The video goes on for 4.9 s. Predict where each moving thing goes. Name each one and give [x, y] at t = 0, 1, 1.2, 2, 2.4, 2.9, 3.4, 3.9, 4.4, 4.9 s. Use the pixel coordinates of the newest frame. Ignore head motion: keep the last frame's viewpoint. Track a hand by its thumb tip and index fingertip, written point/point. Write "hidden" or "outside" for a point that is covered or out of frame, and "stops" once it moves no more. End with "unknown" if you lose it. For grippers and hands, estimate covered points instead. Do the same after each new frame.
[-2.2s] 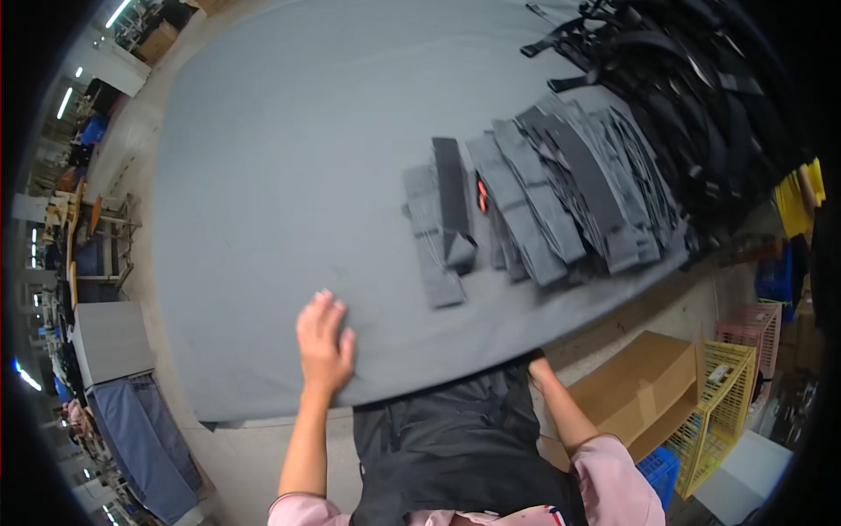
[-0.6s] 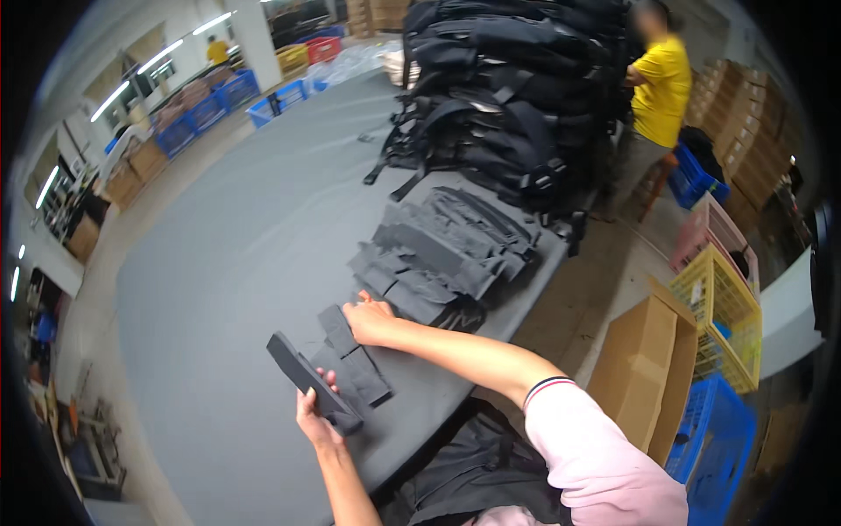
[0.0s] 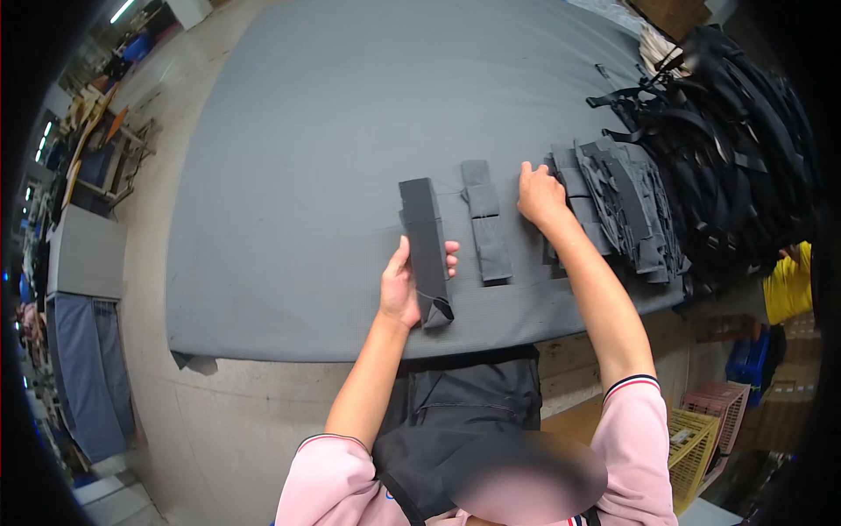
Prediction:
gray fabric strap with dark webbing: [426, 252] [442, 260] [457, 258] [455, 290] [454, 315] [457, 320] [447, 327] [444, 330] stops
thread snips with orange cord: hidden [552, 280] [507, 287] [485, 263] [514, 293] [524, 267] [485, 308] [472, 308] stops
left hand: [399, 235]/[438, 237] [446, 257]/[436, 235] [455, 267]/[443, 240] [433, 280]/[438, 272] [429, 264]/[444, 291] [445, 268]/[457, 298] [435, 267]/[451, 299] [436, 270]/[451, 301] [435, 269]/[450, 304] [443, 291]/[447, 314]
right hand: [529, 193]/[530, 169] [560, 254]/[553, 250] [478, 275]/[490, 256] [483, 276]/[473, 259] [481, 304]/[480, 288] [494, 270]/[498, 274] [482, 315]/[484, 292] [475, 318]/[476, 297] [482, 316]/[479, 302] [482, 316]/[483, 302]

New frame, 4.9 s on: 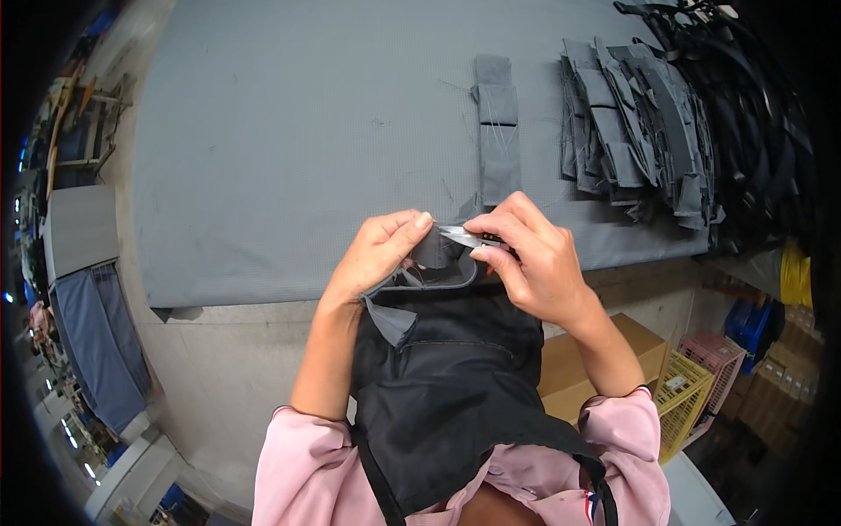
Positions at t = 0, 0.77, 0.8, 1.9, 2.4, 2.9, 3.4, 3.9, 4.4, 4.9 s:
gray fabric strap with dark webbing: [426, 267] [412, 297] [412, 298] [405, 301] [404, 303] [398, 305] stops
thread snips with orange cord: [473, 239] [446, 277] [446, 276] [446, 293] [439, 286] [439, 290] [440, 292] [438, 290] [431, 299] [428, 301]
left hand: [429, 212]/[436, 240] [437, 238]/[443, 258] [438, 239]/[444, 259] [425, 232]/[439, 264] [427, 231]/[442, 267] [419, 230]/[434, 264] [418, 232]/[433, 265] [414, 231]/[431, 263] [416, 235]/[429, 268] [422, 240]/[431, 275]
right hand: [480, 248]/[482, 231] [467, 279]/[467, 263] [466, 281]/[466, 264] [472, 293]/[465, 277] [474, 284]/[464, 276] [459, 295]/[450, 281] [471, 292]/[455, 278] [453, 299]/[441, 275] [461, 299]/[457, 286] [466, 298]/[466, 290]

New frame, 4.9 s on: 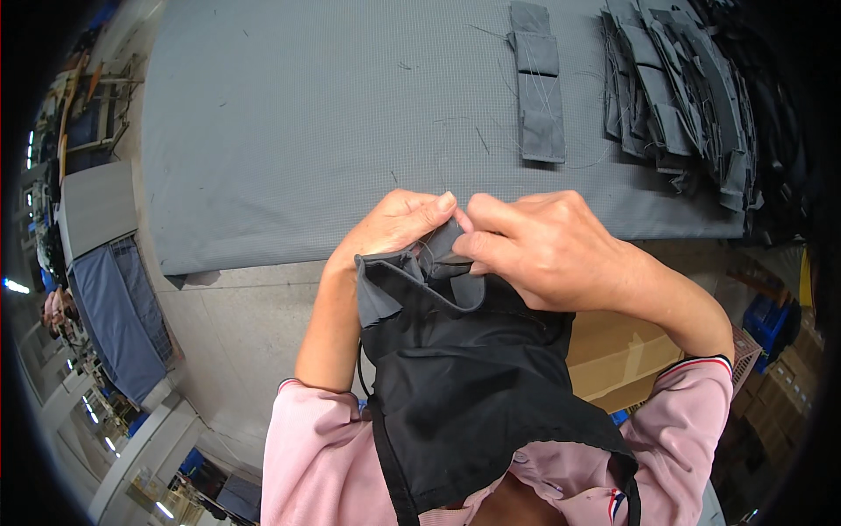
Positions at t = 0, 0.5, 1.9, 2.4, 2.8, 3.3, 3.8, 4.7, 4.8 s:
gray fabric strap with dark webbing: [420, 270] [422, 270] [463, 171] [449, 159] [443, 158] [441, 156] [435, 151] stops
thread snips with orange cord: [460, 260] [462, 260] [530, 190] [502, 216] [491, 209] [499, 214] [486, 203] stops
left hand: [454, 193]/[463, 232] [454, 193]/[463, 233] [479, 234]/[457, 168] [473, 210]/[444, 156] [473, 210]/[443, 160] [472, 207]/[441, 158] stops
right hand: [503, 260]/[504, 251] [504, 257]/[501, 250] [508, 184]/[496, 175] [520, 232]/[519, 203] [508, 226]/[506, 198] [510, 228]/[512, 201] [504, 220]/[504, 194] [510, 219]/[508, 194] [513, 219]/[509, 196]

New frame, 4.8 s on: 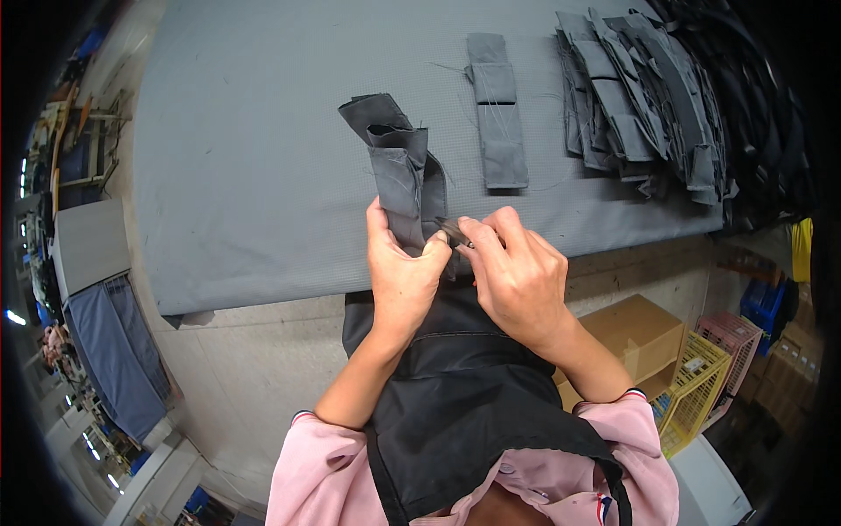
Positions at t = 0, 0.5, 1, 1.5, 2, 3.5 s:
thread snips with orange cord: [459, 235] [457, 232] [485, 240] [458, 232] [464, 235] [453, 236]

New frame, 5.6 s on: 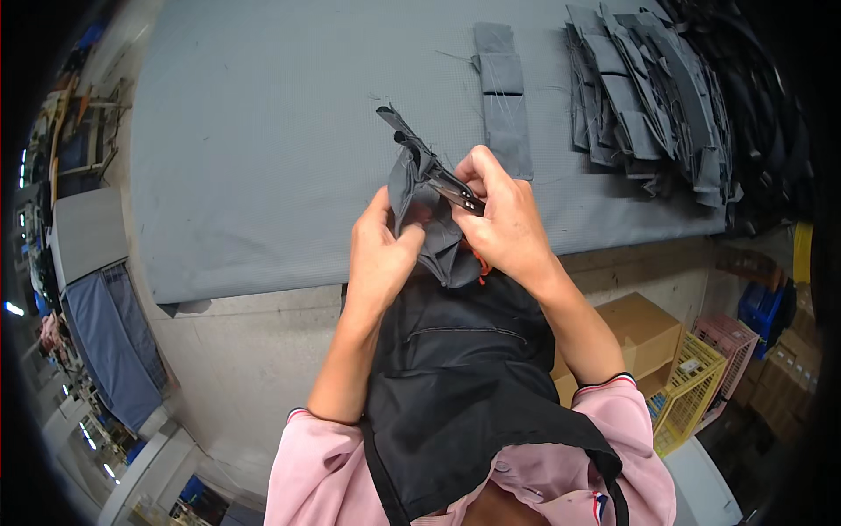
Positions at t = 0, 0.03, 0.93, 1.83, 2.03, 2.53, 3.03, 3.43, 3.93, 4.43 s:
gray fabric strap with dark webbing: [423, 200] [423, 199] [408, 189] [382, 198] [388, 201] [386, 204] [388, 193] [392, 193] [396, 195] [393, 202]
thread snips with orange cord: [461, 197] [461, 197] [493, 243] [441, 262] [435, 278] [418, 282] [431, 246] [443, 252] [464, 241] [473, 253]
left hand: [417, 218]/[416, 197] [419, 219]/[417, 197] [431, 231]/[415, 182] [334, 179]/[398, 141] [344, 169]/[407, 140] [342, 174]/[407, 142] [350, 182]/[416, 149] [355, 185]/[425, 152] [348, 189]/[408, 159] [358, 194]/[400, 175]
right hand: [461, 200]/[466, 182] [461, 200]/[466, 182] [456, 234]/[456, 206] [427, 271]/[438, 242] [433, 284]/[432, 260] [421, 289]/[424, 271] [430, 251]/[428, 225] [431, 254]/[436, 233] [456, 246]/[471, 223] [461, 255]/[471, 232]

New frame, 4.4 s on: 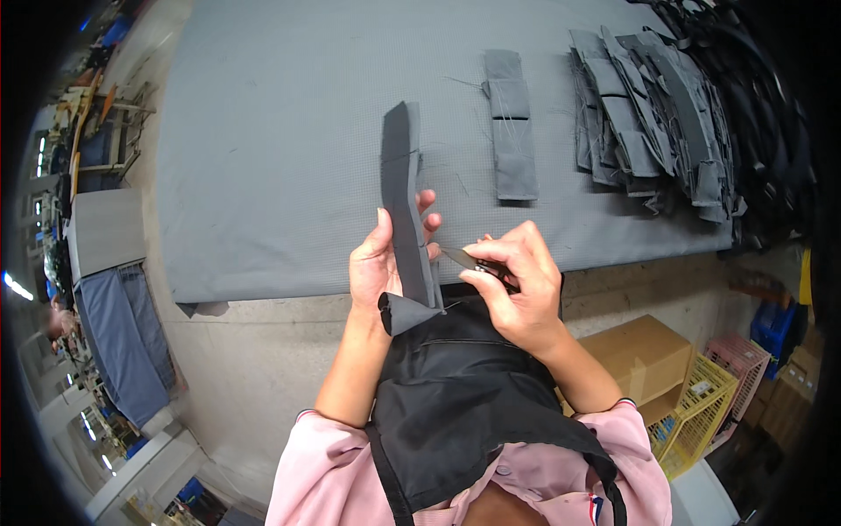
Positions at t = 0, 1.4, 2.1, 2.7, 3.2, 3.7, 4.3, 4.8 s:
gray fabric strap with dark webbing: [406, 217] [413, 216] [414, 220] [415, 225] [436, 231] [438, 225] [452, 243] [461, 254]
thread snips with orange cord: [478, 266] [470, 260] [474, 265] [478, 282] [446, 276] [453, 282] [502, 242] [523, 246]
left hand: [373, 208]/[413, 192] [374, 207]/[414, 198] [381, 212]/[414, 205] [397, 219]/[418, 211] [421, 234]/[462, 225] [414, 216]/[440, 217] [423, 233]/[441, 229] [441, 228]/[480, 234]
right hand: [468, 268]/[477, 246] [454, 272]/[463, 246] [460, 272]/[467, 248] [462, 286]/[468, 266] [440, 284]/[449, 262] [460, 292]/[463, 270] [459, 262]/[466, 243] [520, 256]/[531, 229]

